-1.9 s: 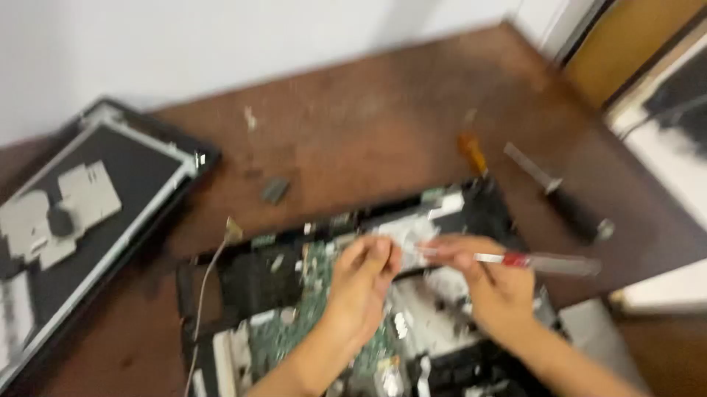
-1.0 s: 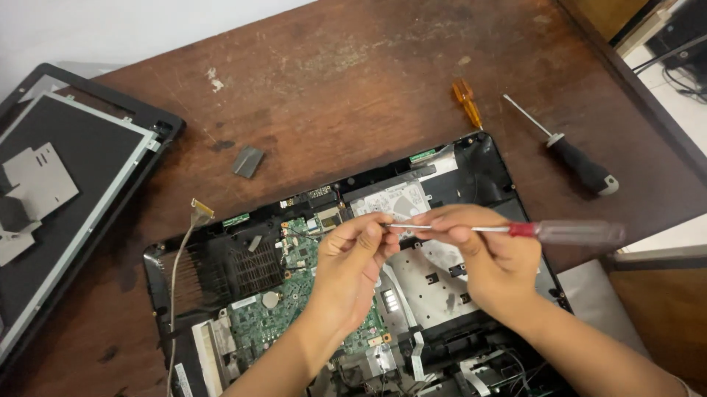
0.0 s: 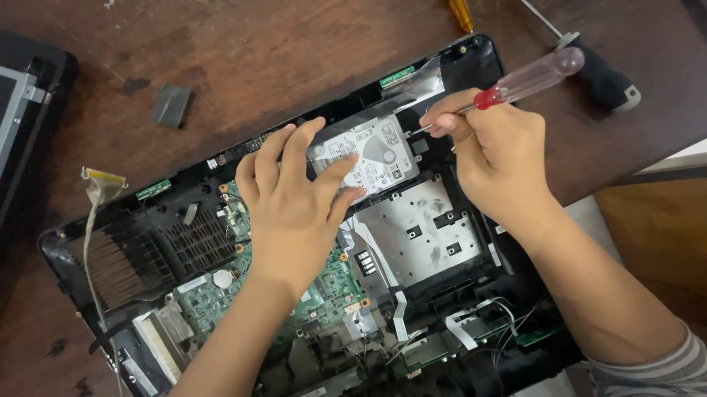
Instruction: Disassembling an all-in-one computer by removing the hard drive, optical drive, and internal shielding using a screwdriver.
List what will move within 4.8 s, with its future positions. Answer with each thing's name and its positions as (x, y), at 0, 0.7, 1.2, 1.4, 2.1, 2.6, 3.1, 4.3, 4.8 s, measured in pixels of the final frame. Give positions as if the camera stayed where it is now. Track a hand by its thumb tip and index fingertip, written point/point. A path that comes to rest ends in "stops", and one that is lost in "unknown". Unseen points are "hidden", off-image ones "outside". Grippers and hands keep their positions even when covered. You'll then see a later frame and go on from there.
screwdriver with clear red handle: (487, 99) (474, 98) (453, 96) (447, 97) (438, 121) (434, 124) (441, 109) (427, 130) (459, 142)
left hand: (362, 182)/(350, 165) (360, 181)/(350, 162) (350, 189)/(346, 164) (363, 166)/(357, 138) (476, 132)/(431, 130) (482, 152)/(453, 88) (458, 122)/(432, 95) (452, 130)/(458, 131) (455, 145)/(486, 117)
right hand: (449, 106)/(453, 141) (435, 108)/(438, 130) (432, 111)/(425, 124) (442, 114)/(420, 124) (461, 138)/(434, 138) (397, 135)/(427, 142) (444, 119)/(456, 141) (427, 121)/(433, 130) (533, 156)/(469, 153)

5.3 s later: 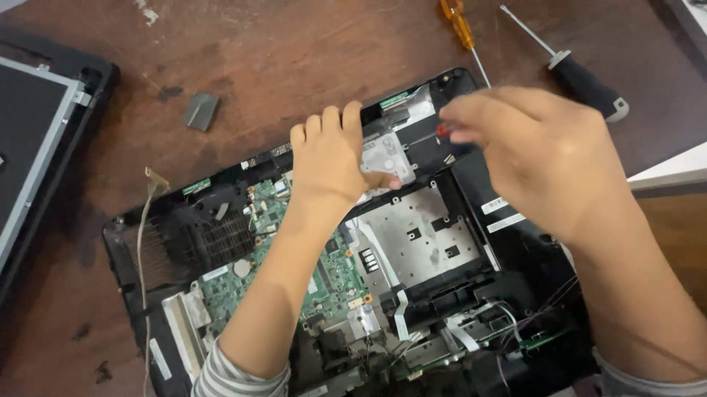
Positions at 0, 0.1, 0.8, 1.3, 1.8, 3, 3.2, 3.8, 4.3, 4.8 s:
screwdriver with clear red handle: (444, 131) (446, 122) (433, 104) (434, 108) (427, 107) (426, 109) (418, 110) (425, 110) (422, 113) (421, 98)
right hand: (499, 120)/(453, 116) (475, 102)/(454, 105) (454, 56)/(447, 64) (420, 62)/(491, 85) (452, 64)/(434, 80) (446, 84)/(442, 65) (450, 75)/(404, 70) (440, 85)/(422, 54) (407, 90)/(467, 71) (410, 74)/(461, 65)

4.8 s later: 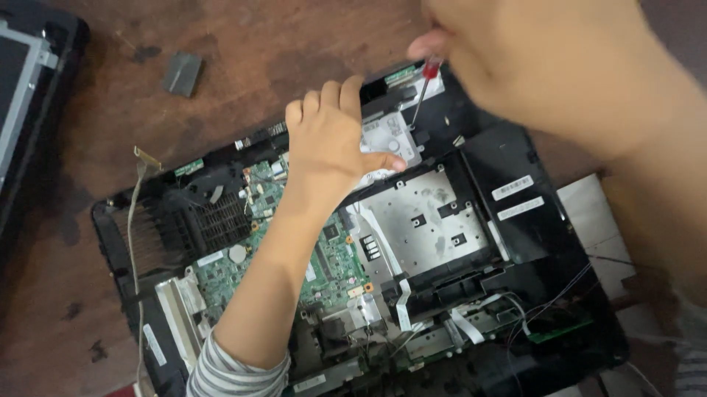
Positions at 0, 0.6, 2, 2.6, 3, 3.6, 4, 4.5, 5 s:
screwdriver with clear red handle: (431, 69) (423, 77) (452, 73) (432, 81) (437, 77) (439, 76) (424, 85) (423, 77) (410, 87)
right hand: (419, 42)/(476, 32) (448, 39)/(460, 56) (442, 37)/(498, 43) (459, 60)/(461, 79) (429, 41)/(482, 64) (480, 50)/(454, 65) (441, 60)/(464, 69) (402, 81)/(436, 49) (436, 84)/(422, 91)

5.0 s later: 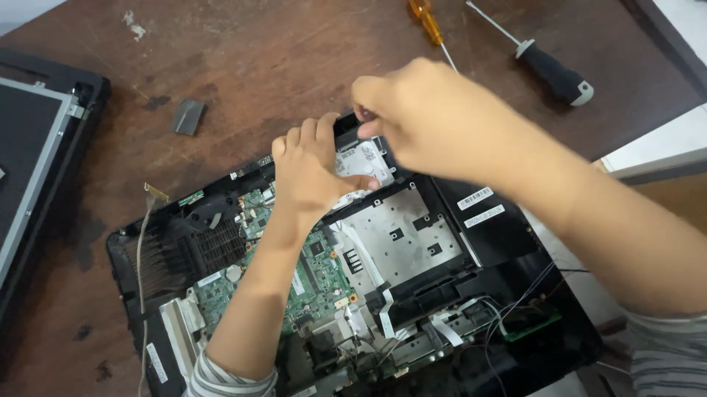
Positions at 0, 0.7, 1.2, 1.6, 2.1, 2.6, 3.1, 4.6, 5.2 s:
screwdriver with clear red handle: (369, 118) (385, 109) (378, 117) (370, 122) (378, 115) (360, 122) (371, 106) (97, 355) (98, 347)
left hand: (383, 184)/(333, 115) (383, 184)/(336, 115) (386, 187)/(336, 118) (386, 187)/(335, 117) (382, 187)/(335, 117) (386, 181)/(334, 114) (384, 187)/(335, 117) (379, 365)/(374, 338) (371, 373)/(370, 344)
right hand: (391, 114)/(379, 120) (362, 97)/(382, 99) (368, 124)/(374, 127) (349, 132)/(385, 129) (426, 91)/(352, 89) (379, 107)/(347, 110) (356, 97)/(369, 76) (110, 354)/(98, 344) (104, 347)/(97, 329)

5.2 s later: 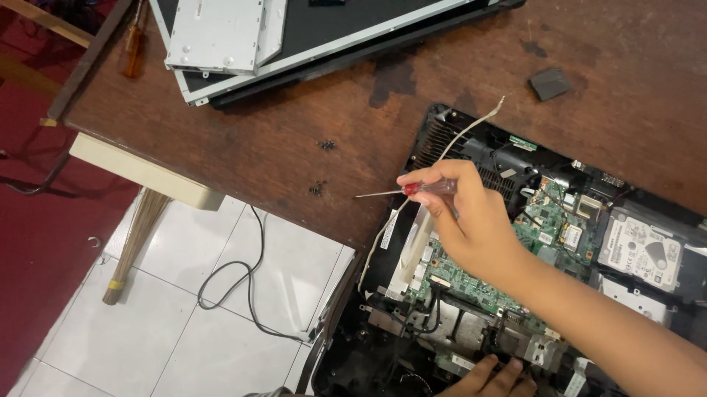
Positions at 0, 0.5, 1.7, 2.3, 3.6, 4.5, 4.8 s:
screwdriver with clear red handle: (412, 190) (420, 188) (686, 315) outside outside outside outside
tiny dark screw: hidden hidden (663, 349) (705, 358) hidden outside outside
left hand: outside/(539, 387) outside/(538, 396) (653, 355)/(688, 342) (683, 359)/(695, 357) (663, 370)/outside (560, 340)/(561, 300) (557, 338)/(562, 298)
right hand: (422, 196)/(425, 177) (434, 196)/(439, 181) outside outside outside outside outside

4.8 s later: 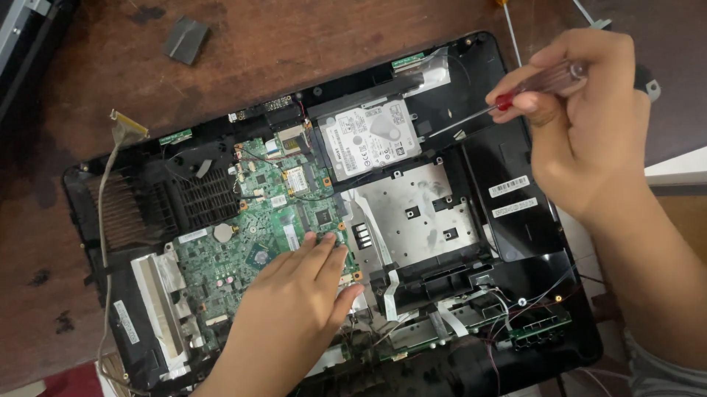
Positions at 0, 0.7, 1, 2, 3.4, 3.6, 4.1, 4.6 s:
screwdriver with clear red handle: (504, 101) (474, 101) (471, 97) (476, 90) (474, 86) (476, 97) (462, 94) (467, 93)
right hand: (521, 82)/(550, 67) (513, 69)/(473, 53) (551, 84)/(487, 75) (495, 35)/(503, 45) (513, 35)/(515, 29) (486, 44)/(576, 76) (493, 49)/(483, 36) (547, 20)/(503, 30)

